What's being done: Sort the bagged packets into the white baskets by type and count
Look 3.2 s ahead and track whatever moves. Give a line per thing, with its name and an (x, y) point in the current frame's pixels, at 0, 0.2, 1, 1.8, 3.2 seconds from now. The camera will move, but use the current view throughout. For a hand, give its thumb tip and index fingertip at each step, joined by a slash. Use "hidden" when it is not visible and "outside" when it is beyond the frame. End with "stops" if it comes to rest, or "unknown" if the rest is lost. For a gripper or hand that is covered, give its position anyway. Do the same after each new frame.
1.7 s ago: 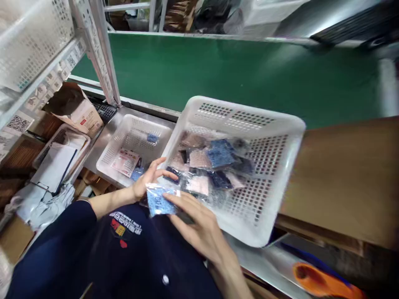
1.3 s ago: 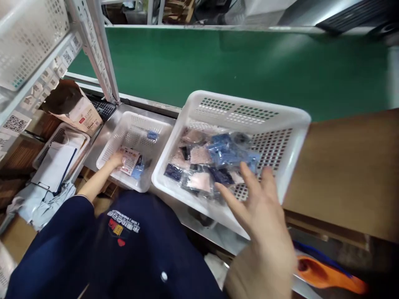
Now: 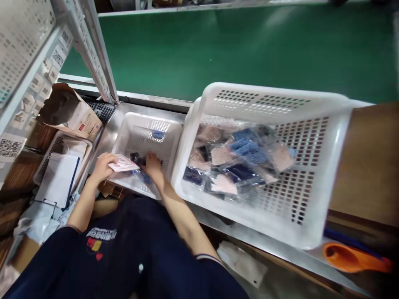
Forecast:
pink and white printed packet: (123, 164) (99, 152) (117, 160) hidden (116, 159)
blue bagged packet: (145, 176) (145, 176) (146, 174) (250, 185) (229, 168)
left hand: (116, 165)/(116, 164) (96, 158)/(97, 155) (113, 162)/(116, 165) unknown
right hand: (144, 166)/(145, 156) (144, 166)/(144, 163) (146, 179)/(145, 171) (193, 184)/(228, 174) (136, 163)/(134, 157)

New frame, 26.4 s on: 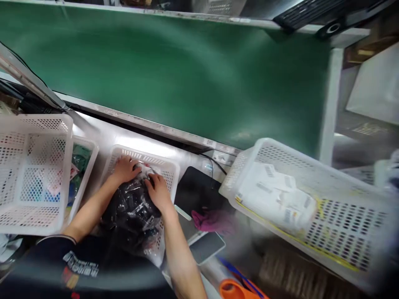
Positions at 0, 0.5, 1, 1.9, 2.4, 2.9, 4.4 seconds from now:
bunch of black bagged packets: (133, 208) (135, 210) (134, 214) (135, 226) (133, 229) (132, 233) hidden
left hand: (139, 165)/(136, 161) (137, 167)/(137, 161) (135, 201)/(133, 201) (137, 215)/(131, 212) (134, 219)/(137, 192) (134, 215)/(129, 205) unknown
right hand: (148, 177)/(147, 174) (142, 182)/(138, 178) (140, 183)/(135, 182) (145, 189)/(147, 188) (143, 195)/(139, 200) (145, 206)/(136, 208) unknown

